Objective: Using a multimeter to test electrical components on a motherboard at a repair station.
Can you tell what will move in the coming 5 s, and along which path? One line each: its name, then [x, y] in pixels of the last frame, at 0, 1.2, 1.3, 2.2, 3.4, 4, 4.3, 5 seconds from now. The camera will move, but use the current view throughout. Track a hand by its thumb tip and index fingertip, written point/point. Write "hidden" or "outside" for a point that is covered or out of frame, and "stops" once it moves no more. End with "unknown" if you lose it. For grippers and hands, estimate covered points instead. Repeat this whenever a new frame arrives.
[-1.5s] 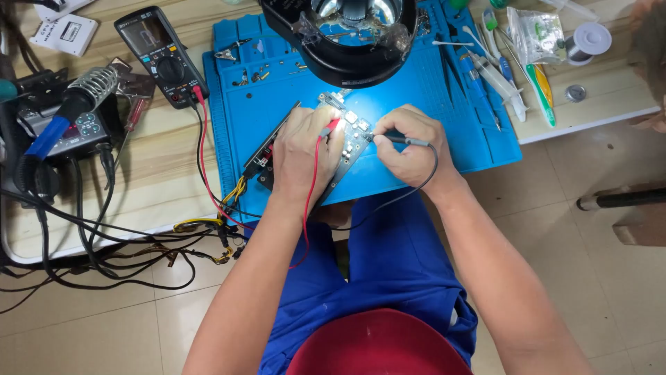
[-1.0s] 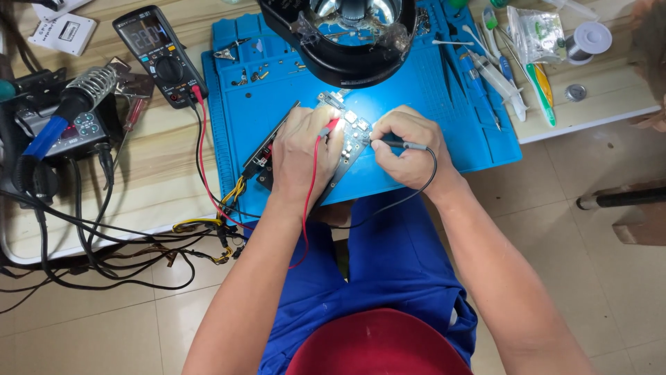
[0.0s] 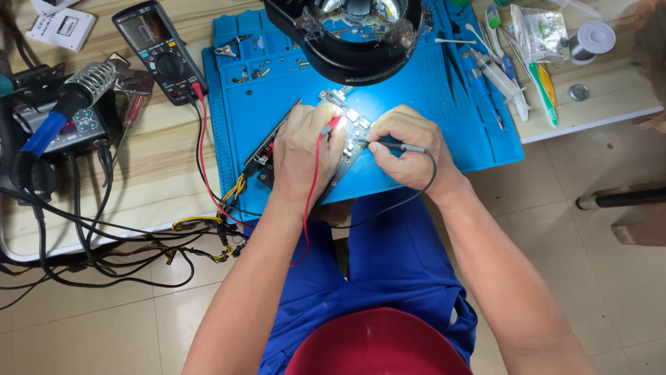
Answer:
red multimeter probe: [330, 126] [329, 127] [329, 126] [329, 125] [299, 155] [304, 164] stops
black multimeter probe: [393, 145] [398, 147] [399, 146] [384, 140] [393, 124] [384, 114] stops
left hand: [340, 120]/[337, 115] [340, 122]/[338, 115] [341, 122]/[338, 115] [340, 121]/[338, 115] [318, 146]/[316, 137] [320, 154]/[315, 143] stops
right hand: [368, 140]/[370, 145] [371, 140]/[374, 147] [371, 140]/[375, 148] [361, 140]/[360, 134] [375, 123]/[374, 116] [364, 115]/[364, 110] [363, 112]/[365, 107] [361, 112]/[359, 105]

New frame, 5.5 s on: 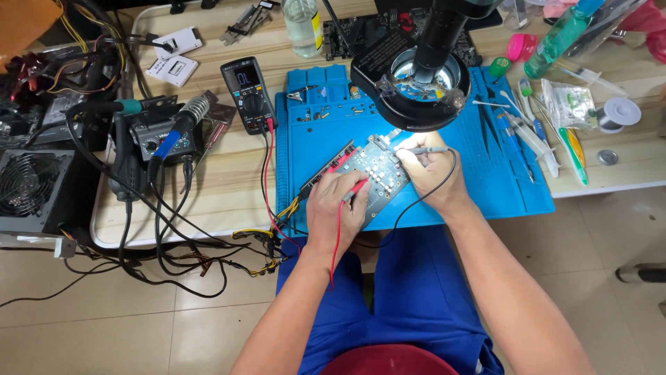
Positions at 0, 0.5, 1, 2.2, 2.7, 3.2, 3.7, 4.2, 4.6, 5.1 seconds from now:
red multimeter probe: [353, 191] [353, 191] [354, 190] [354, 186] [356, 186] [356, 185] [355, 186] [352, 186] [344, 177] [337, 167]
left hand: [369, 183]/[366, 175] [368, 183]/[365, 176] [370, 182]/[366, 176] [369, 176]/[367, 168] [369, 177]/[368, 168] [370, 177]/[369, 168] [370, 177]/[368, 168] [368, 177]/[368, 168] [360, 171]/[356, 160] [354, 159]/[351, 153]
right hand: [400, 151]/[406, 149] [401, 150]/[407, 149] [401, 145]/[406, 144] [396, 148]/[405, 153] [387, 137]/[398, 143] [393, 142]/[405, 146] [384, 133]/[398, 141] [396, 143]/[405, 149] [399, 148]/[406, 154] [396, 142]/[404, 147]

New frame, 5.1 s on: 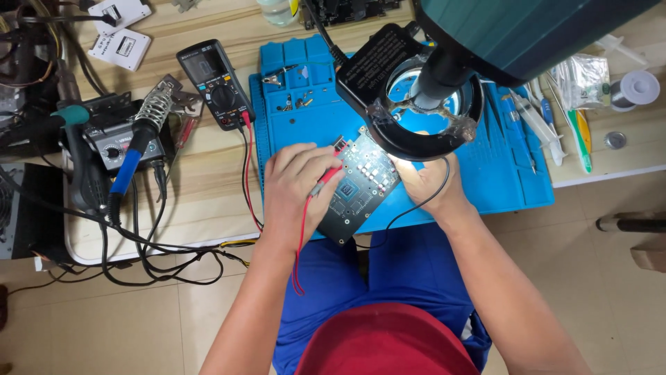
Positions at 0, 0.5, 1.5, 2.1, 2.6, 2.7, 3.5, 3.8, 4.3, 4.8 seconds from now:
right hand: [388, 142]/[397, 146] [391, 146]/[396, 145] [405, 161]/[409, 160] [424, 194]/[428, 193] [428, 204]/[432, 205] [428, 205]/[433, 206] [428, 189]/[434, 192] [387, 119]/[395, 124] [387, 141]/[395, 147] [388, 141]/[395, 148]

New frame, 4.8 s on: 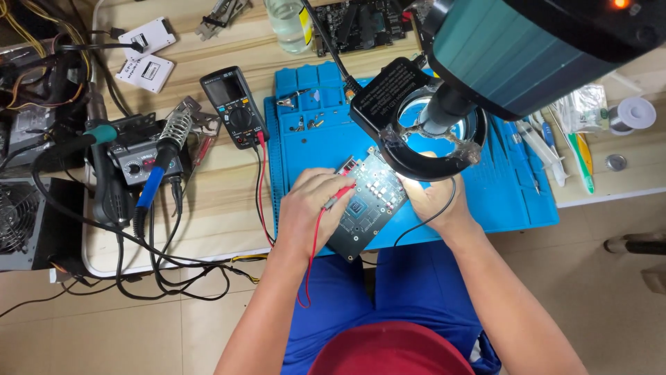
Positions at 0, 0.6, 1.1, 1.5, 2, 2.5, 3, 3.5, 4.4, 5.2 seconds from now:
right hand: [396, 162]/[403, 168] [398, 162]/[404, 168] [398, 163]/[406, 171] [396, 164]/[406, 170] [396, 162]/[405, 167] [398, 162]/[407, 170] [398, 164]/[408, 171] [417, 186]/[426, 192] [438, 214]/[447, 219] [436, 217]/[446, 222]

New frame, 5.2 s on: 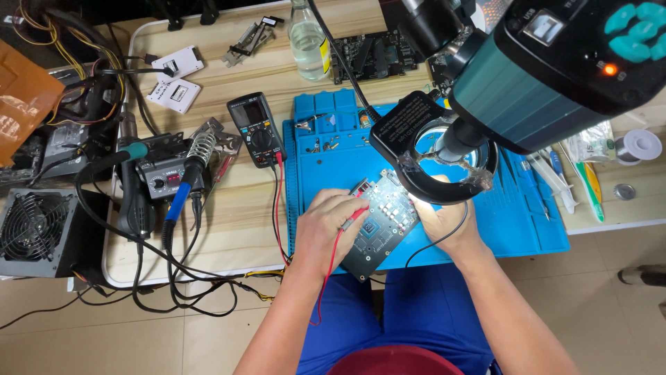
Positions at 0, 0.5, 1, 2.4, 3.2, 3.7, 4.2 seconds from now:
right hand: [447, 241]/[457, 246] [447, 242]/[457, 246] [447, 239]/[457, 244] [445, 233]/[456, 237] [445, 230]/[457, 234] [416, 193]/[432, 200] [403, 185]/[420, 192]

